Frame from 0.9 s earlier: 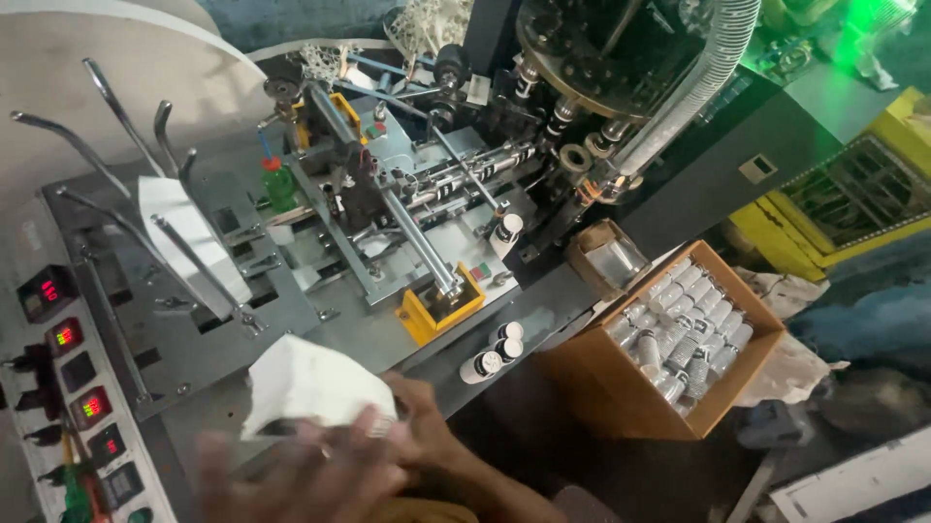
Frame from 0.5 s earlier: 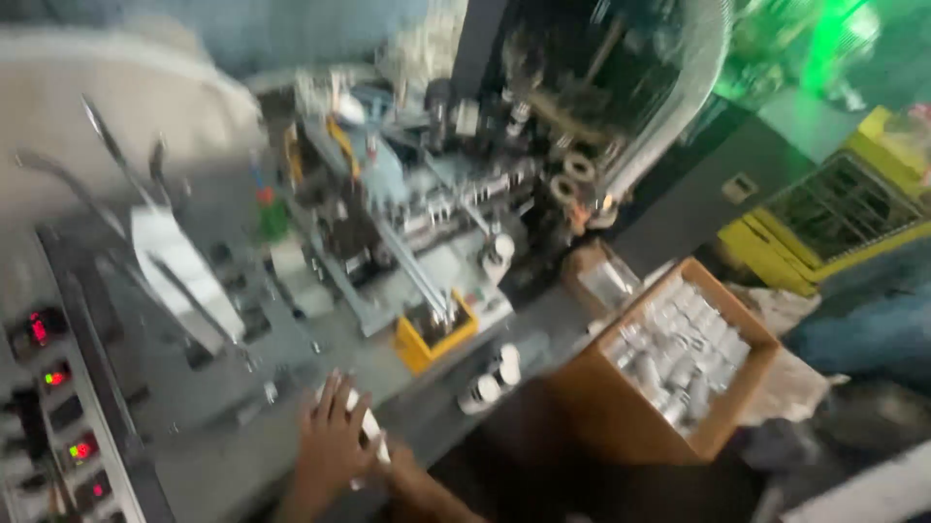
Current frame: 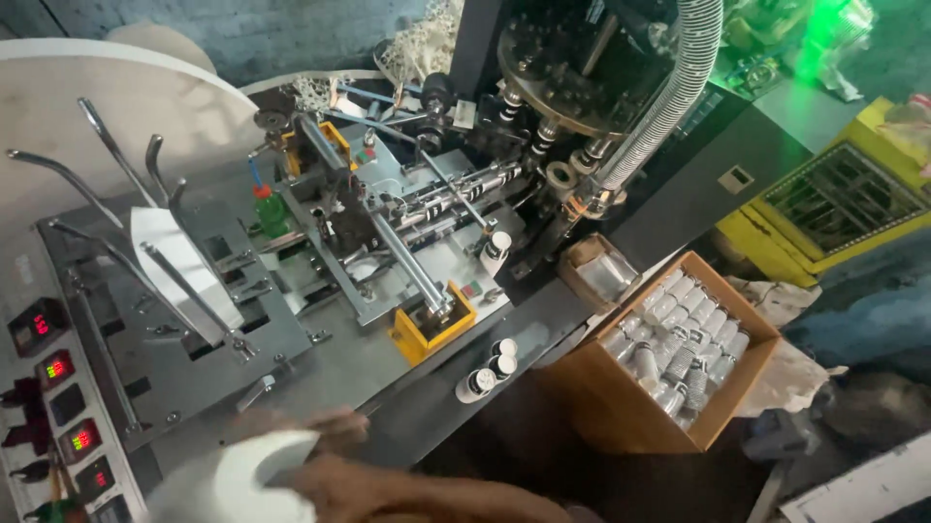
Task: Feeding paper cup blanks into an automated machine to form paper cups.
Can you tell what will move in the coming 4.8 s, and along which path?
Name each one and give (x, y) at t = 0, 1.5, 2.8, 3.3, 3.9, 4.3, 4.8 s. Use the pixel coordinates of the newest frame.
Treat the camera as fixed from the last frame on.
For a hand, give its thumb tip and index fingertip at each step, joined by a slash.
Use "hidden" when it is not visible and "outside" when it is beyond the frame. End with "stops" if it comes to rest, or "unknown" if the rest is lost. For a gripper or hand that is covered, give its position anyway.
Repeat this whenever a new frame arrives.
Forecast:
stack of white paper cup blanks: (250, 477) (320, 413) (187, 195) (128, 226) stops
long stack of nested paper cups: (698, 44) (698, 44) (698, 44) (698, 44) (698, 44) outside (684, 39)
left hand: (301, 414)/(344, 405) (322, 438)/(296, 395) (106, 157)/(176, 157) (16, 311)/(44, 298) (213, 447)/(208, 416) (332, 421)/(340, 411) (440, 351)/(423, 333)
right hand: (313, 512)/(300, 458) (346, 426)/(366, 340) (215, 252)/(205, 198) (256, 281)/(260, 284) (355, 301)/(340, 274) (664, 50)/outside unknown

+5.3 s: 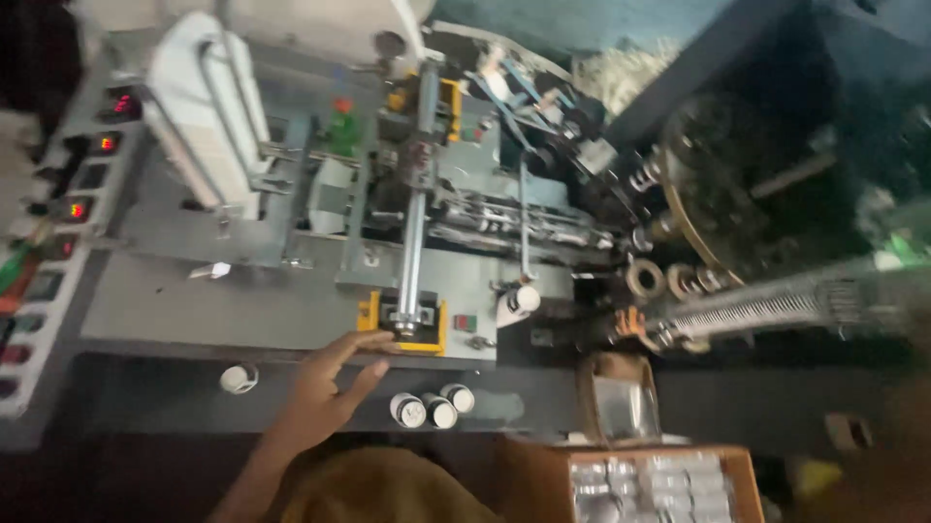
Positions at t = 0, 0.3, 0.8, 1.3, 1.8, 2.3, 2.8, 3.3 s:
long stack of nested paper cups: (766, 352) (710, 403) outside (538, 486) (472, 439) (479, 440) (530, 491) (523, 438)
left hand: (386, 368)/(388, 337) (474, 427)/(458, 319) outside/(550, 471) (494, 471)/(470, 441) (489, 471)/(467, 433) (496, 466)/(477, 417) (491, 461)/(475, 424) (490, 468)/(467, 438)
right hand: (819, 326)/(884, 293) (575, 481)/(586, 423) (765, 441)/(735, 416) (502, 446)/(500, 410) (471, 407)/(472, 382) (482, 406)/(490, 374) (509, 457)/(511, 428) (509, 426)/(518, 396)

